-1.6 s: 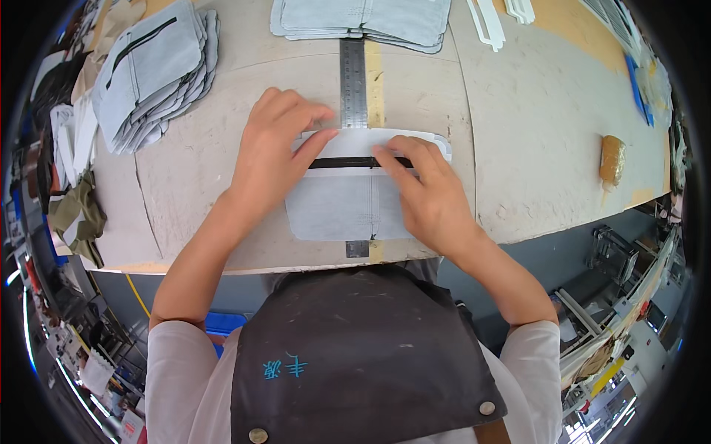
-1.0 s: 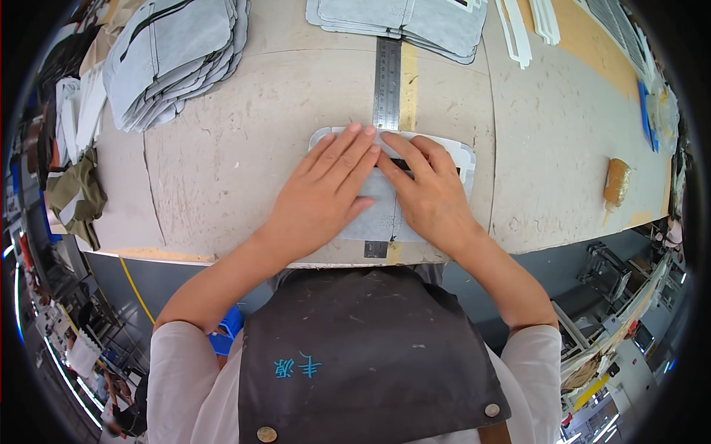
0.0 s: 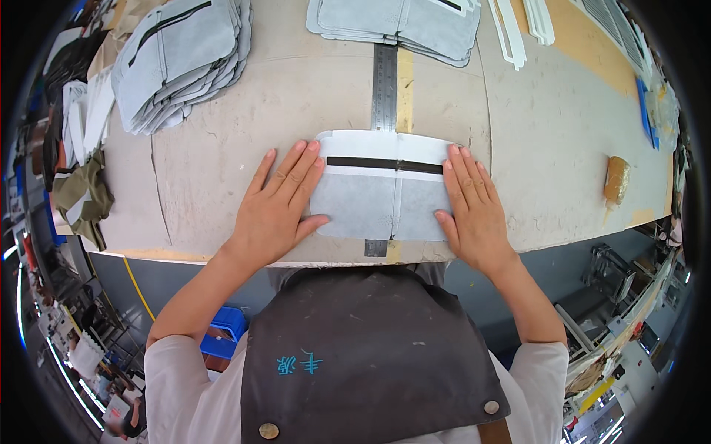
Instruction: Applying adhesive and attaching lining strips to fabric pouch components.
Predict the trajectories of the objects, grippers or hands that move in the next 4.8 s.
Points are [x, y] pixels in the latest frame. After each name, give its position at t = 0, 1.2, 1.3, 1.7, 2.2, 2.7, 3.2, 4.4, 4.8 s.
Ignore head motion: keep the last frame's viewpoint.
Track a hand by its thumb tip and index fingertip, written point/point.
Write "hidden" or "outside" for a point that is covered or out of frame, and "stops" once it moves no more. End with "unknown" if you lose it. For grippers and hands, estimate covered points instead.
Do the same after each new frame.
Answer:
grey fabric pouch panel: [389, 186] [385, 184] [380, 177] [386, 170] [393, 166] [394, 89] [383, 8] stops
white slotted lining strip: [510, 31] [510, 31] [510, 31] [510, 31] [510, 31] [510, 31] [488, 27] [576, 215] [579, 188]
white slotted lining strip: hidden hidden hidden hidden hidden hidden hidden [513, 162] [517, 138]
left hand: [317, 221]/[317, 158] [323, 150]/[320, 140] [315, 135]/[313, 130] [295, 126]/[297, 125] [307, 135]/[313, 136] [307, 60]/[299, 47] [423, 62]/[418, 45] [488, 175]/[482, 158] [495, 146]/[489, 154]
right hand: [439, 211]/[448, 161] [456, 170]/[462, 151] [457, 169]/[455, 155] [470, 169]/[467, 151] [477, 154]/[475, 143] [479, 74]/[474, 70] [491, 53]/[499, 48] [564, 200]/[558, 201] [570, 208]/[562, 211]

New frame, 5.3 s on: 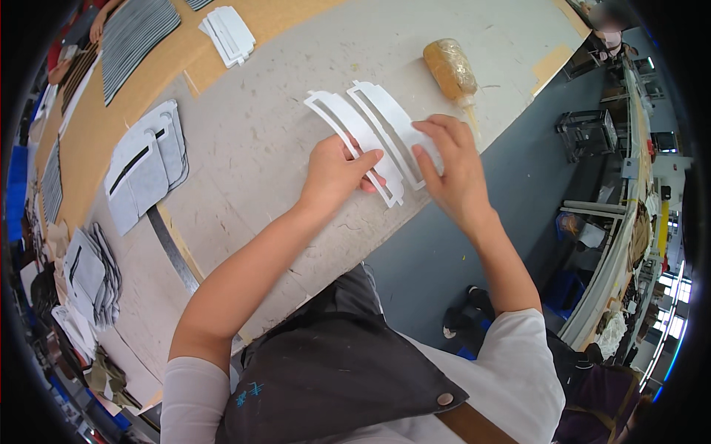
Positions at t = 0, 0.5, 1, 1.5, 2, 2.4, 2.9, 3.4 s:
white slotted lining strip: [394, 128] [386, 123] [379, 85] [393, 156] stops
white slotted lining strip: hidden hidden hidden hidden hidden [223, 31] [226, 40] [262, 125]
white slotted lining strip: hidden hidden hidden hidden hidden hidden [229, 40] [247, 141]
stack of white lining strips: [229, 36] [229, 36] [229, 36] [228, 35] [236, 45] [277, 47] [279, 44] [267, 55]
left hand: [380, 151]/[377, 149] [370, 151]/[364, 152] [350, 165]/[336, 178] [241, 48]/[217, 47] [253, 66]/[243, 69] [247, 50]/[228, 48] [240, 45]/[220, 45] [251, 168]/[254, 163]
right hand: [420, 149]/[425, 130] [414, 160]/[402, 142] [375, 145]/[364, 108] [334, 102]/[329, 76] [249, 54]/[260, 55] [303, 37]/[300, 42] [291, 55]/[295, 55] [280, 148]/[285, 151]

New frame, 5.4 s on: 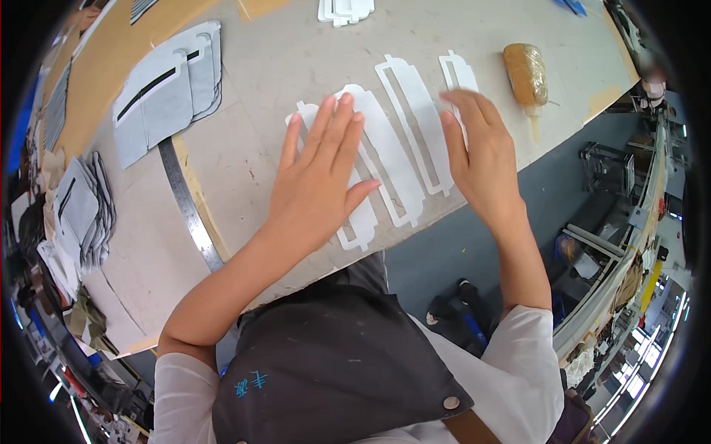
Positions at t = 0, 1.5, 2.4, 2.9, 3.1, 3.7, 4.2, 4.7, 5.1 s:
white slotted lining strip: [384, 153] [384, 153] [374, 123] [368, 120] [366, 120] [366, 153] stops
white slotted lining strip: [347, 194] [338, 173] stops
amber glue squeeze bottle: [526, 75] [450, 23] [414, 148] [412, 148] [412, 148] [415, 147] [417, 146] [438, 58] [408, 40]
left hand: [372, 187]/[355, 119] [305, 162]/[316, 131] [356, 103]/[352, 91] [350, 96]/[351, 85] [355, 99]/[352, 90] [331, 91]/[337, 74] [330, 116]/[357, 93] [283, 161]/[306, 137] [294, 160]/[314, 131]
right hand: [438, 119]/[448, 108] [472, 4]/outside [442, 137]/[395, 122] [435, 133]/[392, 123] [434, 132]/[390, 125] unknown

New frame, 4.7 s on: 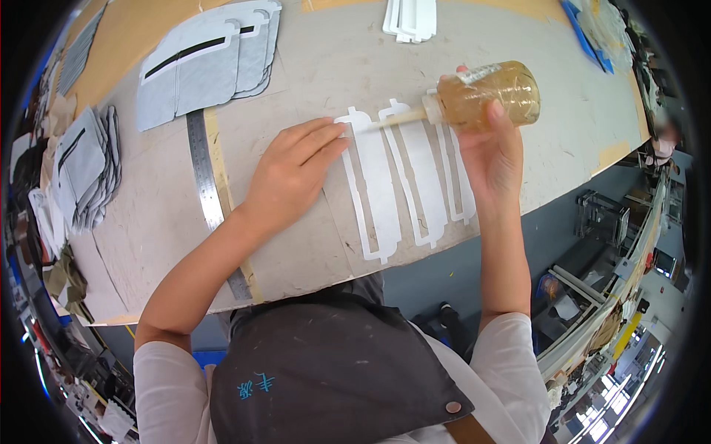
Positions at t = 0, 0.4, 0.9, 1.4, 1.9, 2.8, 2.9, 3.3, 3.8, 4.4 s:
amber glue squeeze bottle: [487, 97] [467, 75] [462, 74] [459, 74] [462, 135] [472, 201] [500, 173] [471, 91] [451, 88] [457, 154]
right hand: [494, 99]/[488, 71] [463, 69]/[465, 52] [451, 75]/[461, 53] [455, 72]/[457, 51] [457, 142]/[459, 109] [479, 215]/[460, 167] [527, 184]/[482, 138] [462, 90]/[472, 65] [437, 90]/[450, 67] [451, 161]/[454, 133]

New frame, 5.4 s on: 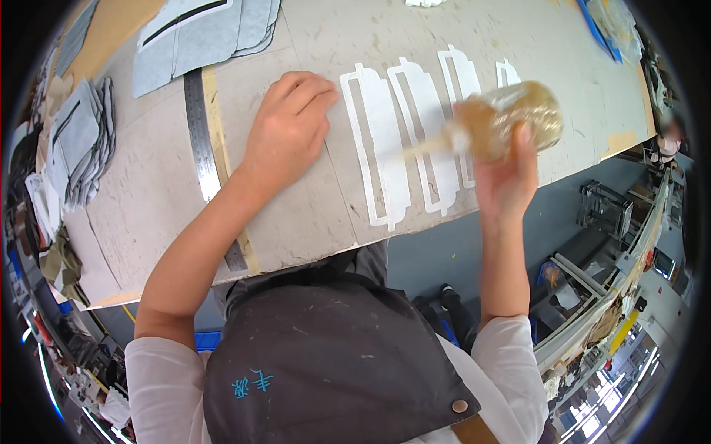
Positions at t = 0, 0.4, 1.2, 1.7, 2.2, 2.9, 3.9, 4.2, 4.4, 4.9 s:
amber glue squeeze bottle: [509, 122] [499, 62] [500, 144] [518, 50] [514, 58] [519, 134] [507, 56] [500, 57] [503, 71] [511, 123]
right hand: [513, 123]/[501, 95] [500, 57]/[500, 43] [498, 151]/[500, 122] [521, 46]/[516, 30] [512, 54]/[509, 43] [521, 134]/[516, 113] [508, 50]/[505, 38] [499, 52]/[495, 40] [504, 68]/[500, 53] [509, 125]/[505, 101]

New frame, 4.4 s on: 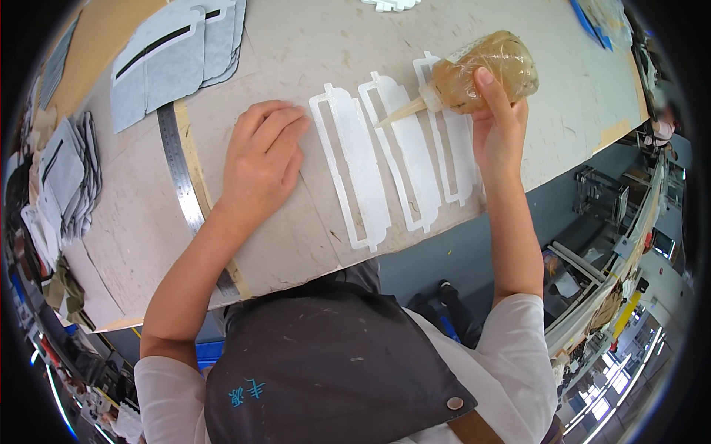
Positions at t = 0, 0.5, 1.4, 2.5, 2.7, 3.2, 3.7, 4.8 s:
amber glue squeeze bottle: [483, 73] [494, 128] [500, 155] [522, 121] [522, 140] [546, 79] [521, 43] [530, 145]
left hand: [283, 141]/[304, 120] [283, 137]/[298, 118] [277, 135]/[294, 116] [281, 139]/[297, 119] [278, 137]/[294, 116] [275, 143]/[293, 121] [275, 147]/[294, 124] [268, 136]/[289, 118]
right hand: [484, 71]/[480, 53] [491, 132]/[487, 104] [506, 161]/[501, 128] [522, 121]/[521, 98] [521, 144]/[519, 119] [552, 75]/[543, 58] [523, 40]/[518, 28] [532, 144]/[525, 124]

